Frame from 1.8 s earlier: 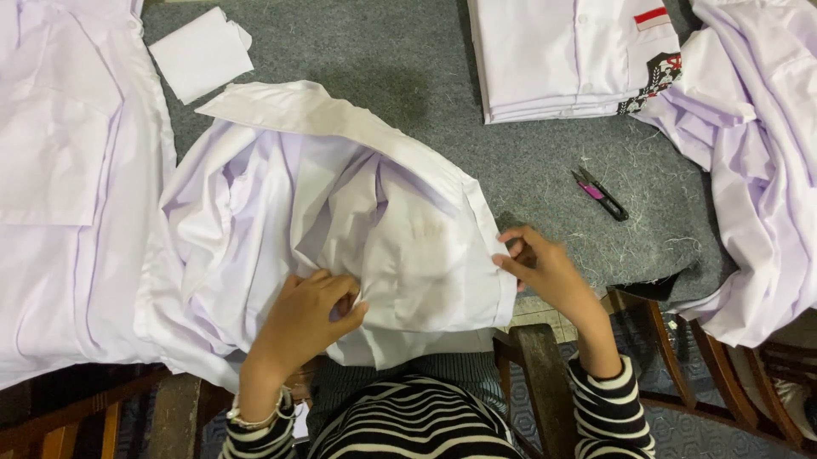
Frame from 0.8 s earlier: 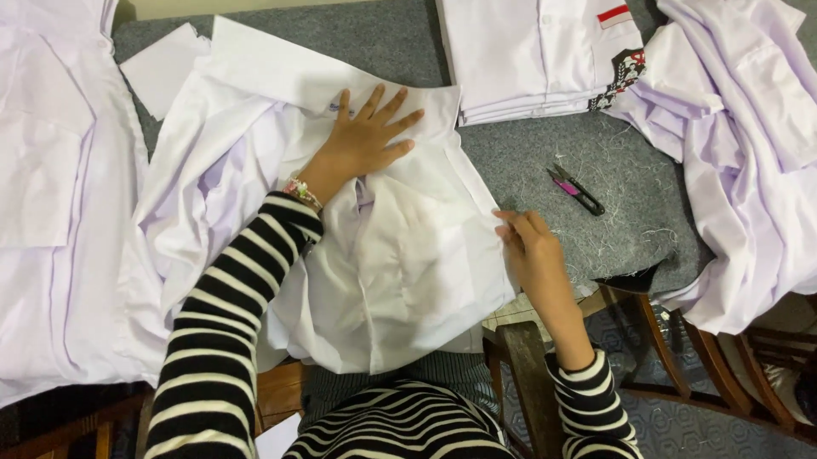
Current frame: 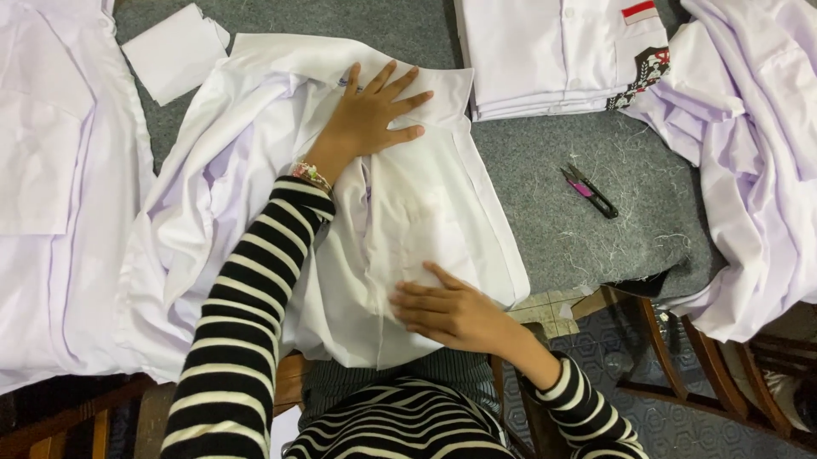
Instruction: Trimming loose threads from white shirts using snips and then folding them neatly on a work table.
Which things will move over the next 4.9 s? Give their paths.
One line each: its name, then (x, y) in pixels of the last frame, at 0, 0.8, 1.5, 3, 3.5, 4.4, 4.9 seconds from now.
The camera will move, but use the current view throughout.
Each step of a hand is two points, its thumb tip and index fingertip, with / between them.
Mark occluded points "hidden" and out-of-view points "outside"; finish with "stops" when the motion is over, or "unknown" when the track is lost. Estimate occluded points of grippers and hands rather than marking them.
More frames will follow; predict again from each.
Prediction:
white collared shirt: (325, 217) (328, 217) (330, 214) (319, 196) stops
black and pink thread snips: (590, 191) (590, 191) (590, 191) (590, 191) (585, 185) (511, 188) (502, 183)
left hand: (421, 131)/(430, 94) (419, 130)/(428, 96) (417, 129)/(425, 95) (486, 181)/(482, 176) (489, 176)/(478, 171) (486, 166)/(479, 163) (485, 168)/(478, 164)
right hand: (413, 329)/(393, 313) (417, 248)/(420, 244) (524, 200)/(530, 193) (501, 175)/(503, 172) (573, 191)/(590, 184) (508, 194)/(503, 177) (507, 192)/(499, 177)

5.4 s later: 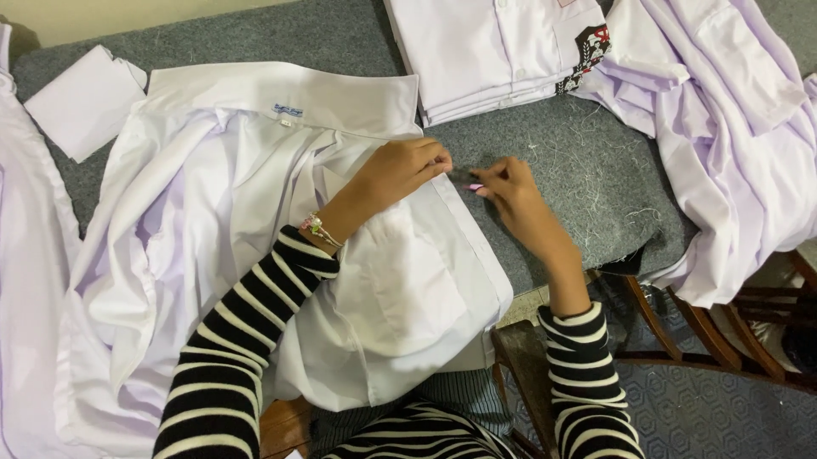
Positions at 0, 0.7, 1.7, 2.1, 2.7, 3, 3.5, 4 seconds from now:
black and pink thread snips: (483, 187) (498, 190) (547, 174) (547, 175) (537, 255) (515, 254) stops
left hand: (447, 166)/(443, 165) (461, 176)/(462, 171) (482, 247)/(475, 240) (490, 240)/(481, 234) (487, 235)/(478, 228) stops
right hand: (481, 190)/(473, 175) (463, 188)/(464, 175) (523, 178)/(534, 169) (526, 181)/(535, 169) (518, 259)/(517, 243) (502, 261)/(505, 241) (497, 255)/(500, 239) (496, 255)/(499, 242)

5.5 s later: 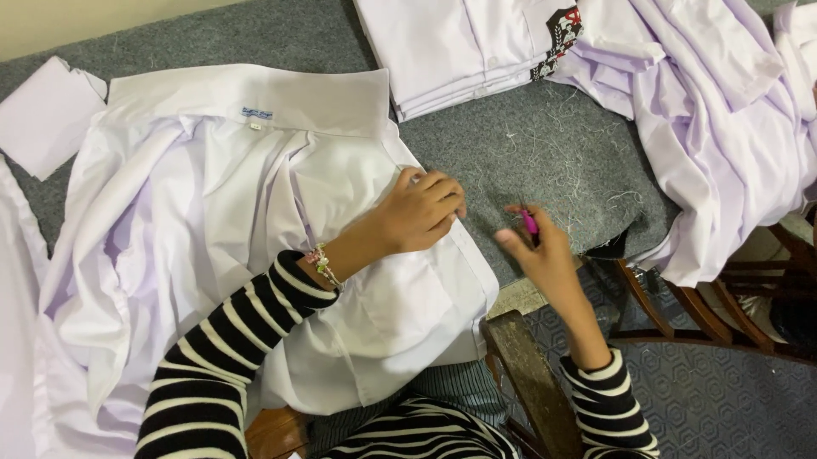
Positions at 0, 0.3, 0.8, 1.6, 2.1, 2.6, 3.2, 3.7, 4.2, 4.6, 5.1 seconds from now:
black and pink thread snips: (529, 223) (484, 252) (489, 241) (505, 236) (502, 237) (507, 242) (486, 239) (486, 239) (485, 240) (509, 236) (494, 268)
left hand: (455, 215)/(456, 208) (455, 219)/(455, 209) (455, 217)/(454, 207) (464, 214)/(456, 210) (465, 215)/(459, 210) (460, 221)/(452, 228) (464, 219)/(454, 224) (460, 238)/(461, 223) (464, 238)/(459, 227) (468, 237)/(460, 231) (468, 232)/(459, 225)
right hand: (502, 230)/(506, 214) (470, 250)/(462, 232) (478, 241)/(482, 232) (478, 234)/(483, 239) (476, 236)/(492, 251) (472, 240)/(479, 240) (479, 238)/(477, 230) (484, 237)/(480, 231) (481, 237)/(477, 230) (488, 242)/(503, 230) (485, 269)/(494, 249)

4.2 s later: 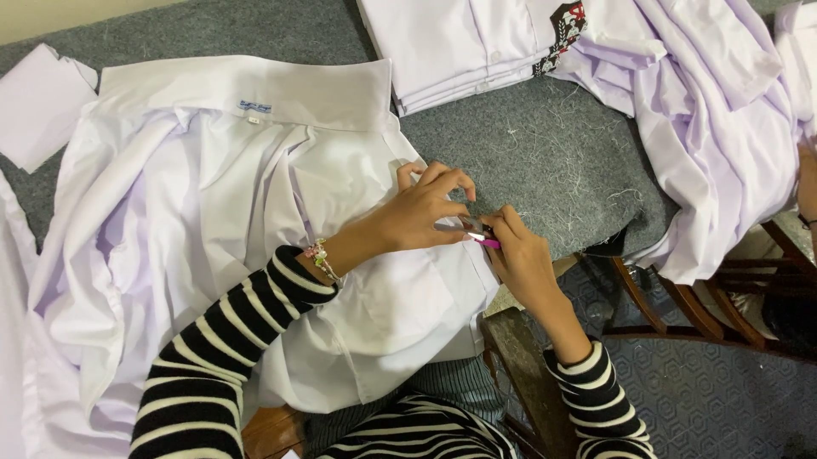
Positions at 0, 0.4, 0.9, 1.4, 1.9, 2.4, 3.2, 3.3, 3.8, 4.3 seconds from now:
white collared shirt: (260, 232) (261, 231) (262, 231) (262, 231) (261, 231) (262, 230) (262, 230) (262, 230) (265, 229) (278, 227)
black and pink thread snips: (486, 237) (511, 233) (496, 265) (491, 255) (483, 246) (482, 246) (529, 225) (529, 226) (516, 245) (532, 239)
left hand: (465, 235)/(460, 223) (470, 233)/(461, 227) (469, 229)/(460, 222) (470, 226)/(458, 218) (470, 225)/(458, 220) (472, 224)/(459, 219) (461, 197)/(471, 187) (463, 205)/(461, 194) (447, 185)/(434, 178) (362, 103)/(361, 104)
right hand: (482, 234)/(479, 227) (490, 239)/(505, 227) (486, 266)/(495, 246) (485, 258)/(491, 247) (478, 248)/(480, 238) (479, 247)/(479, 239) (523, 226)/(529, 216) (512, 234)/(526, 222) (479, 255)/(495, 258) (493, 250)/(532, 253)

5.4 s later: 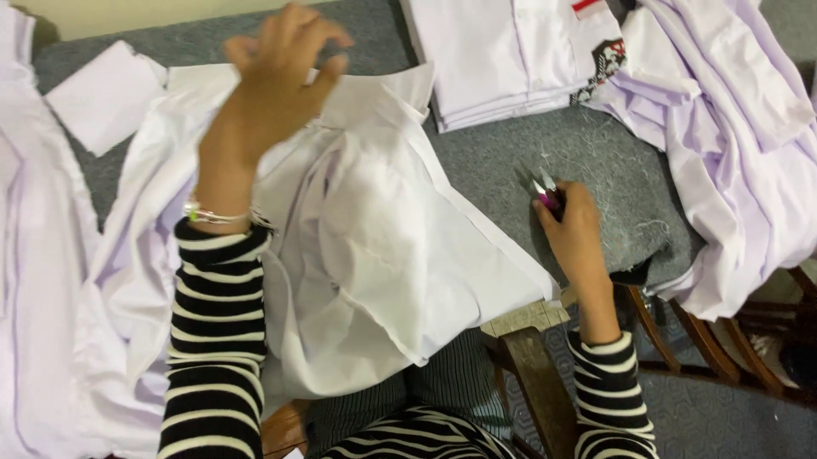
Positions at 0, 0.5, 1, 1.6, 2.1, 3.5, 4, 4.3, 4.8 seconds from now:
white collared shirt: (300, 229) (288, 238) (317, 244) (354, 296) (333, 289) (342, 260) (346, 262) (349, 265) (351, 266)
black and pink thread snips: (546, 195) (529, 187) stops
left hand: (335, 64)/(342, 54) (194, 104)/(137, 101) (165, 105)/(134, 77) (197, 226)/(157, 218) (256, 200)/(245, 176) (363, 182)/(358, 171) (367, 183)/(360, 175) (371, 184)/(365, 178) (366, 174)/(362, 175)
right hand: (540, 205)/(554, 193) (439, 208)/(453, 170) (534, 249)/(537, 241) (570, 269)/(569, 229) (357, 194)/(351, 182) (366, 173)/(364, 166) (368, 175)/(368, 168) (399, 173)/(397, 164) (525, 198)/(530, 176)

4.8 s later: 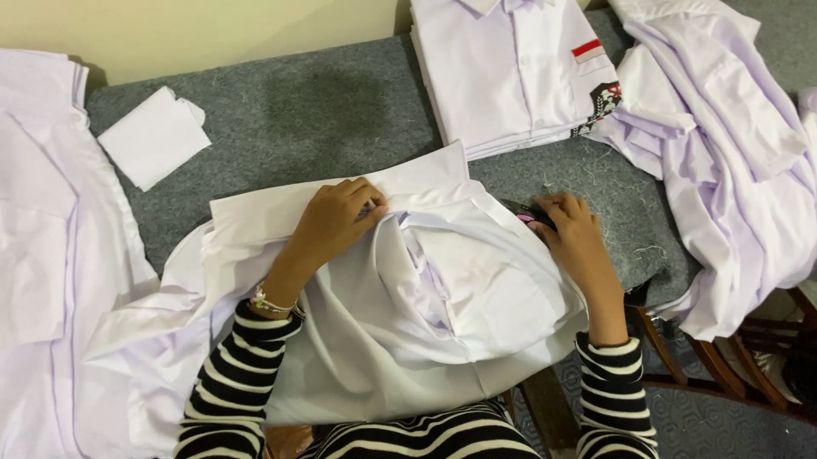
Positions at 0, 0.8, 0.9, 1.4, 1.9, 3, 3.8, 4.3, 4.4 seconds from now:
white collared shirt: (370, 293) (362, 290) (360, 291) (361, 290) (360, 292) (355, 294) stops
black and pink thread snips: (532, 218) (434, 217) (418, 222) (408, 214) (403, 215) (430, 204) (532, 180) (559, 187) (557, 188)
left hand: (384, 209)/(380, 208) (380, 205)/(376, 206) (380, 204)/(376, 206) (377, 204)/(374, 207) (375, 207)/(375, 207) (392, 210)/(395, 207) (367, 185)/(369, 180) (360, 186)/(359, 179) (359, 186)/(358, 179)
right hand: (530, 226)/(535, 206) (430, 232)/(427, 202) (415, 232)/(412, 200) (403, 225)/(410, 210) (396, 221)/(402, 208) (405, 217)/(410, 208) (515, 179)/(522, 173) (556, 190)/(574, 177) (548, 186)/(560, 174)

